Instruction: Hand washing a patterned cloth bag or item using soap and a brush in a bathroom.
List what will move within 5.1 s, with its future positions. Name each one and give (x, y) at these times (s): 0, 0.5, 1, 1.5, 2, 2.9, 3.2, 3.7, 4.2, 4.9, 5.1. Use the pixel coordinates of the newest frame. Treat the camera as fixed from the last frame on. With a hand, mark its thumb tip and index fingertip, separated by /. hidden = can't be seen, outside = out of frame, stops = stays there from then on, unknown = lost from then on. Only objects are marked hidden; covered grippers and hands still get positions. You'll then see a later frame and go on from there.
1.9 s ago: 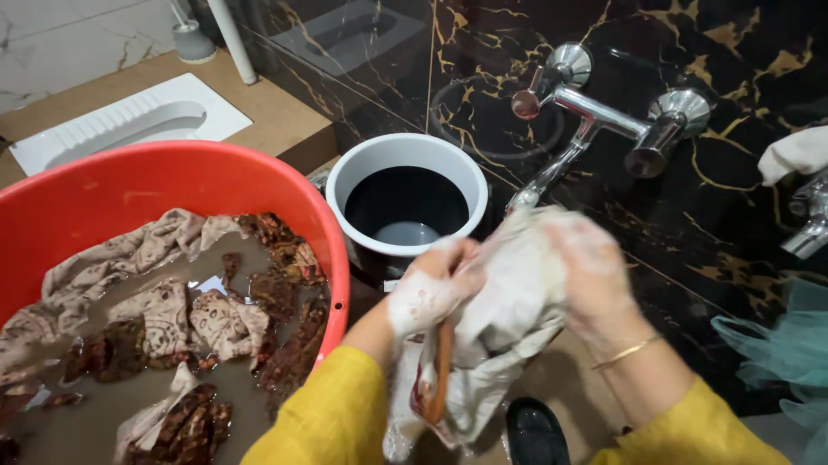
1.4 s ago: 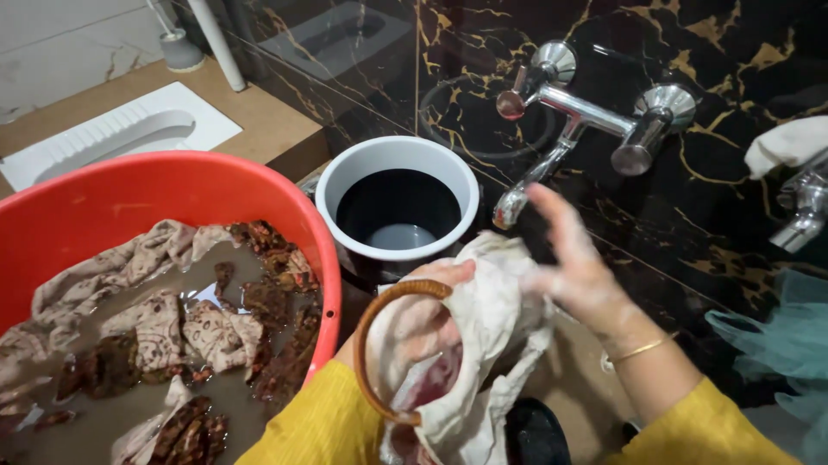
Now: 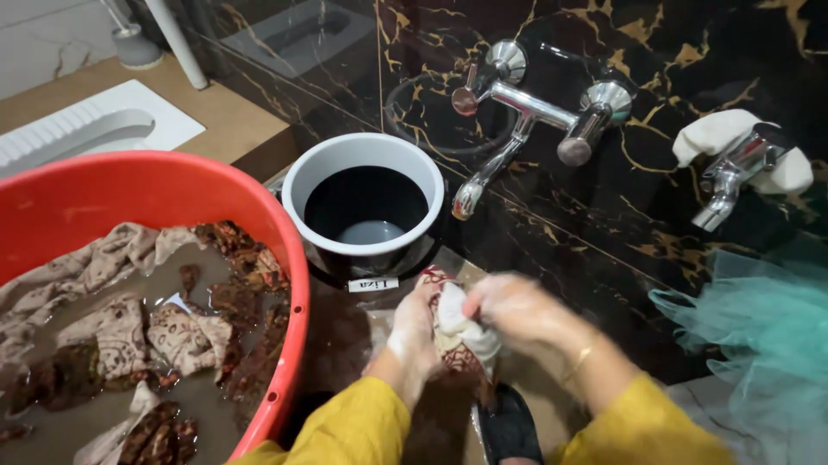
red and cream patterned cloth bag with ring handles: (459, 329) (437, 318) (447, 295) (455, 376) (429, 307) (439, 301) (481, 339) (433, 346) (423, 305) (444, 300) (449, 293)
left hand: (438, 284)/(456, 283) (402, 254)/(448, 248) (389, 310)/(373, 284) (440, 314)/(425, 285) (380, 259)/(407, 257) (389, 280)/(381, 274) (455, 299)/(451, 264) (426, 257)/(445, 263) (384, 242)/(421, 243) (400, 248)/(419, 242) (410, 257)/(439, 246)
right hand: (488, 291)/(478, 297) (435, 337)/(428, 323) (510, 265)/(500, 237) (484, 342)/(489, 327) (510, 317)/(484, 298) (479, 273)/(463, 262) (487, 272)/(475, 274) (469, 301)/(486, 279) (439, 306)/(436, 287) (462, 286)/(442, 265) (463, 266)/(456, 237)

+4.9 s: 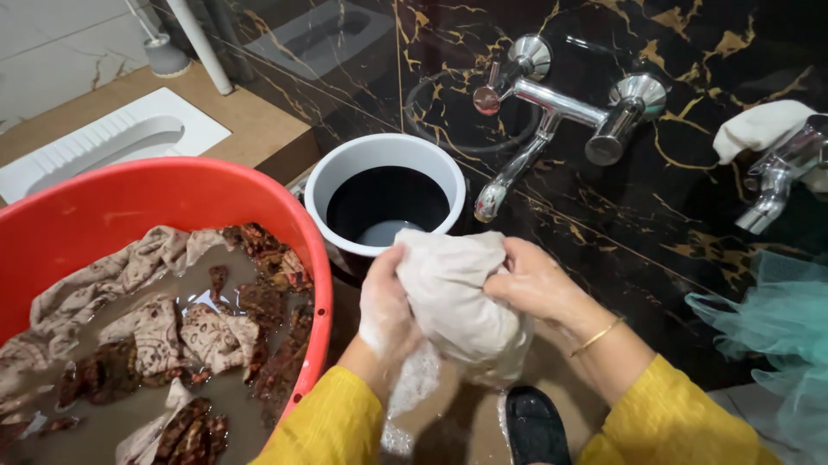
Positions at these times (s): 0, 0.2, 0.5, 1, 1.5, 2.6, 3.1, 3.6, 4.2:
red and cream patterned cloth bag with ring handles: (463, 304) (468, 296) (456, 281) (457, 297) (472, 286) (423, 320) (409, 313) (445, 311) (472, 276)
left hand: (417, 251)/(437, 244) (428, 260)/(458, 248) (450, 263)/(462, 246) (391, 245)/(398, 243) (420, 258)/(413, 229) (495, 305)/(485, 275) (466, 297)/(461, 270) (469, 276)/(474, 269) (486, 312)/(442, 250)
right hand: (482, 289)/(461, 267) (483, 269)/(475, 239) (484, 283)/(480, 245) (500, 299)/(475, 260) (552, 255)/(536, 235) (441, 289)/(461, 244) (466, 247)/(464, 249) (427, 323)/(426, 287) (450, 283)/(436, 257)

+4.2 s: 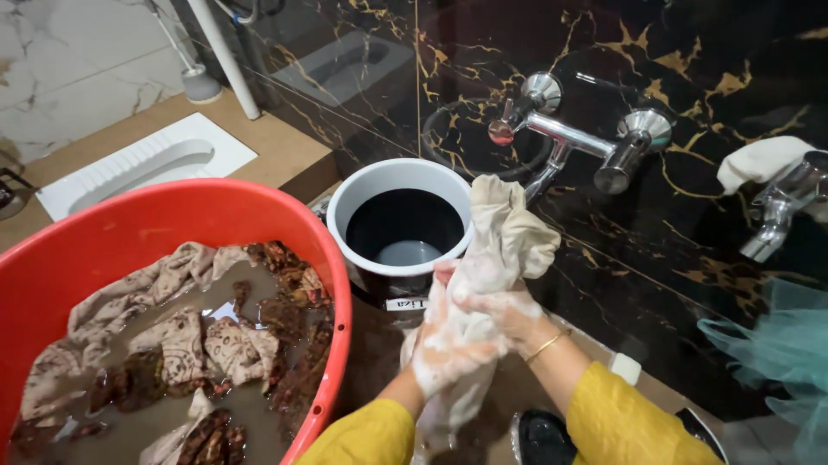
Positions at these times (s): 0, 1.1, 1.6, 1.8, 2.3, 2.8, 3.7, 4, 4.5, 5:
red and cream patterned cloth bag with ring handles: (479, 297) (409, 239) (411, 259) (435, 256) (486, 312) (477, 302) (480, 290) (465, 298) (493, 322) (535, 337)
chrome tap handle with lever: (618, 167) (618, 167) (618, 167) (635, 148) (616, 161) stops
left hand: (492, 334)/(449, 271) (452, 284)/(444, 263) (439, 272)/(436, 271) (458, 267)/(461, 261) (492, 276)/(484, 271) (464, 241)/(478, 238) (461, 269)/(463, 262) (478, 262)/(463, 264) (488, 261)/(499, 278) (479, 274)/(483, 269)
right hand: (457, 303)/(443, 277) (420, 324)/(435, 280) (485, 276)/(494, 256) (606, 146)/(635, 181) (484, 266)/(484, 259) (474, 229)/(451, 256) (496, 231)/(485, 243) (479, 230)/(471, 234) (481, 266)/(477, 274) (547, 275)/(546, 279)

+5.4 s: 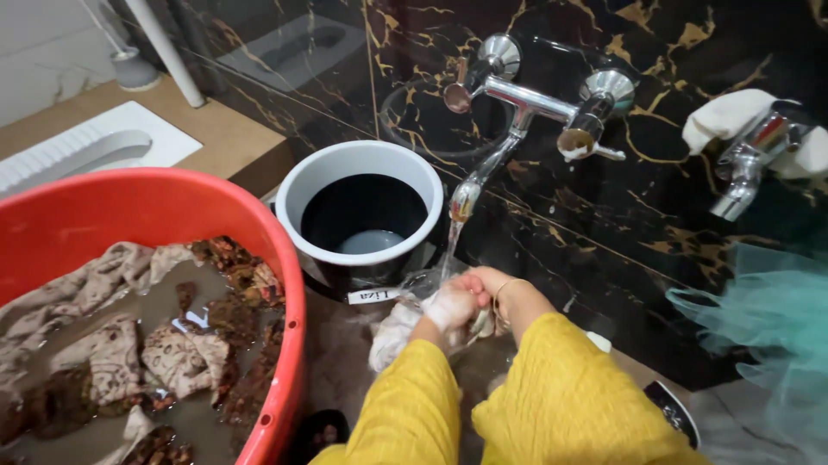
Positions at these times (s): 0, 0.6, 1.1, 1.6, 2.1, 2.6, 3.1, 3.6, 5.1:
red and cream patterned cloth bag with ring handles: (427, 323) (480, 293) (467, 332) (432, 331) (397, 318) (407, 307) (484, 299) (460, 317) (440, 284)
left hand: (487, 301)/(482, 292) (448, 252)/(457, 253) (440, 215)/(439, 234) (425, 212)/(410, 247) (374, 190)/(361, 233) (348, 218)/(342, 219) (470, 287)/(471, 248) (454, 246)/(456, 255) (404, 255)/(370, 231)
right hand: (459, 275)/(471, 290) (506, 305)/(465, 281) (470, 303)/(455, 311) (446, 273)/(457, 278) (425, 252)/(419, 226) (448, 237)/(440, 247) (477, 229)/(457, 242) (485, 249)/(490, 238) (456, 225)/(443, 230)

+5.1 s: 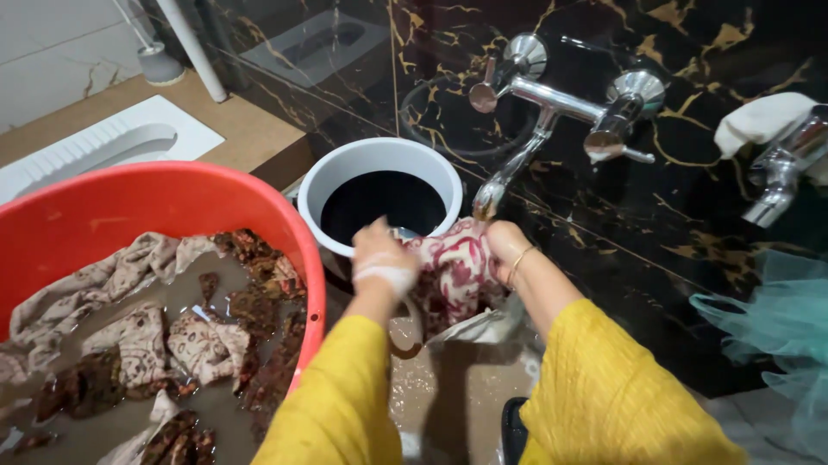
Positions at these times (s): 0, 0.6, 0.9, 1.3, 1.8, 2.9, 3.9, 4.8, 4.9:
red and cream patterned cloth bag with ring handles: (455, 282) (477, 274) (459, 286) (452, 282) (468, 277) (450, 291) (430, 290) (465, 313) (463, 304)
left hand: (420, 252)/(386, 227) (458, 269)/(449, 269) (433, 244)/(440, 246) (427, 214)/(446, 220) (424, 254)/(416, 263) (442, 248)/(444, 226) (370, 241)/(361, 239) (474, 227)/(466, 229) (462, 221)/(451, 220)
right hand: (473, 223)/(459, 228) (506, 208)/(496, 207) (484, 295)/(487, 276) (476, 262)/(475, 242) (506, 218)/(495, 220) (449, 277)/(449, 281) (516, 267)/(512, 256) (472, 270)/(467, 258) (475, 257)/(467, 250)

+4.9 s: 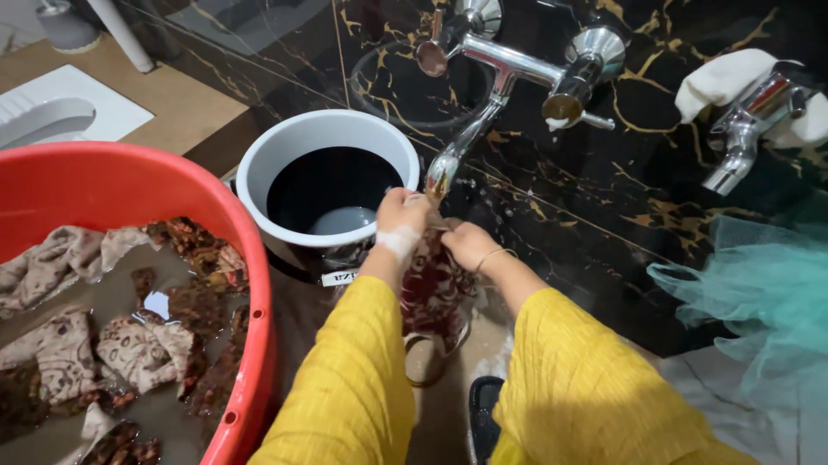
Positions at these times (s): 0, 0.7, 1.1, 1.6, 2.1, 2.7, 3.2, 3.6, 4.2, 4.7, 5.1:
red and cream patterned cloth bag with ring handles: (435, 287) (441, 283) (445, 272) (425, 284) (436, 293) (425, 258) (398, 215) (403, 223) (448, 235) (441, 240) (420, 316)
left hand: (430, 201)/(419, 200) (425, 219)/(422, 202) (420, 206)/(420, 207) (414, 182)/(425, 191) (417, 185)/(419, 194) (449, 256)/(434, 257) (426, 215)/(414, 211) (416, 205)/(422, 209) (428, 279)/(406, 250) (437, 251)/(436, 244) (438, 214)/(439, 219)
right hand: (446, 237)/(437, 230) (468, 190)/(456, 197) (467, 199)/(458, 207) (403, 244)/(410, 219) (424, 228)/(423, 228) (410, 210)/(414, 224) (414, 286)/(413, 232) (415, 248)/(420, 231) (443, 233)/(438, 227) (454, 217)/(440, 221) (425, 239)/(413, 244)

